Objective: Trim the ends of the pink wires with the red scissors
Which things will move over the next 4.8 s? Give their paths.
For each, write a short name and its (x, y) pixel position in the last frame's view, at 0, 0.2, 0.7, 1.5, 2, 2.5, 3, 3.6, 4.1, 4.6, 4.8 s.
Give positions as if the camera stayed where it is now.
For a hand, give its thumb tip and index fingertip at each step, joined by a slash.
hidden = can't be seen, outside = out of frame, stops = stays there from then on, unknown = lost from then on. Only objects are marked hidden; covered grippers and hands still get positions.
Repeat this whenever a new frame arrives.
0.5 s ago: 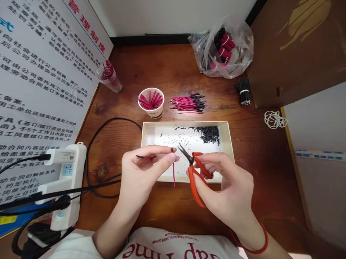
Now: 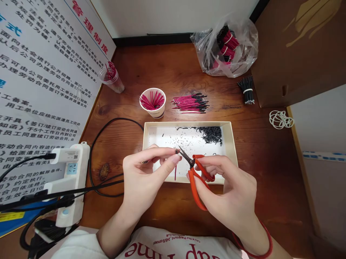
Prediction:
pink wire with black tip: (176, 167) (176, 167) (176, 152) stops
pink wire with black tip: (146, 162) (146, 162) (147, 168) (150, 175) (151, 177) stops
left hand: (179, 155)/(177, 152) (179, 155)/(178, 151) (173, 154)/(181, 151) (169, 152)/(177, 152) stops
right hand: (196, 169)/(197, 166) (196, 169)/(197, 165) (197, 169)/(198, 166) (199, 170)/(198, 168) (198, 170)/(199, 169) (201, 169)/(200, 170) (201, 170)/(199, 168) (201, 170)/(198, 169) (199, 171)/(200, 170) (200, 171)/(199, 173) (200, 169)/(202, 172)

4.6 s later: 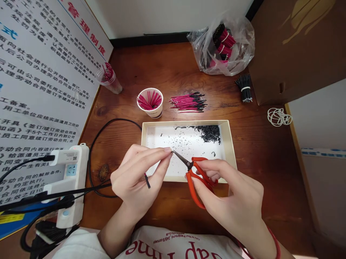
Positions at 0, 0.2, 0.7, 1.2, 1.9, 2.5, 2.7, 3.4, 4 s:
red-handled scissors: (194, 172) (195, 170) (196, 163) (197, 199) (192, 230) (194, 175) (200, 171) (207, 103) (203, 152)
pink wire with black tip: (171, 152) (172, 151) (177, 165) (172, 202) (167, 238) (159, 180) (182, 160) (189, 109) (182, 116)
pink wire with black tip: (146, 179) (146, 178) (148, 160) (122, 197) (109, 216) (112, 183) (149, 177) (169, 141) (167, 144)
left hand: (166, 153)/(172, 151) (167, 153)/(173, 151) (177, 158)/(175, 157) (171, 204)/(170, 204) unknown
right hand: (197, 170)/(196, 171) (198, 168)/(199, 171) (175, 169)/(196, 152) (159, 201)/(177, 189) unknown

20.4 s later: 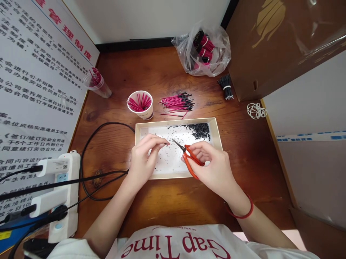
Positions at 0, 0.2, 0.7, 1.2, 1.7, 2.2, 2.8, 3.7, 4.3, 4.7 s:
red-handled scissors: (188, 155) (192, 152) (189, 146) (184, 154) (185, 152) (196, 146) (188, 150) (186, 157) (185, 158) (182, 160)
pink wire with black tip: (163, 144) (159, 140) (156, 140) (156, 143) (153, 139) (157, 143) (158, 144) (152, 145) (154, 142) (157, 145)
left hand: (162, 142)/(169, 146) (161, 140)/(166, 139) (160, 140)/(160, 141) (161, 142)/(162, 142) (159, 137)/(156, 138) (164, 141)/(161, 147) (166, 141)/(164, 150) (159, 144)/(155, 144) (160, 142)/(159, 141) (161, 143)/(161, 143)
right hand: (183, 156)/(187, 154) (187, 153)/(191, 150) (191, 147)/(192, 147) (184, 155)/(183, 152) (187, 151)/(183, 150) (195, 146)/(192, 144) (187, 151)/(183, 147) (184, 157)/(186, 155) (180, 160)/(185, 159) (179, 161)/(183, 160)

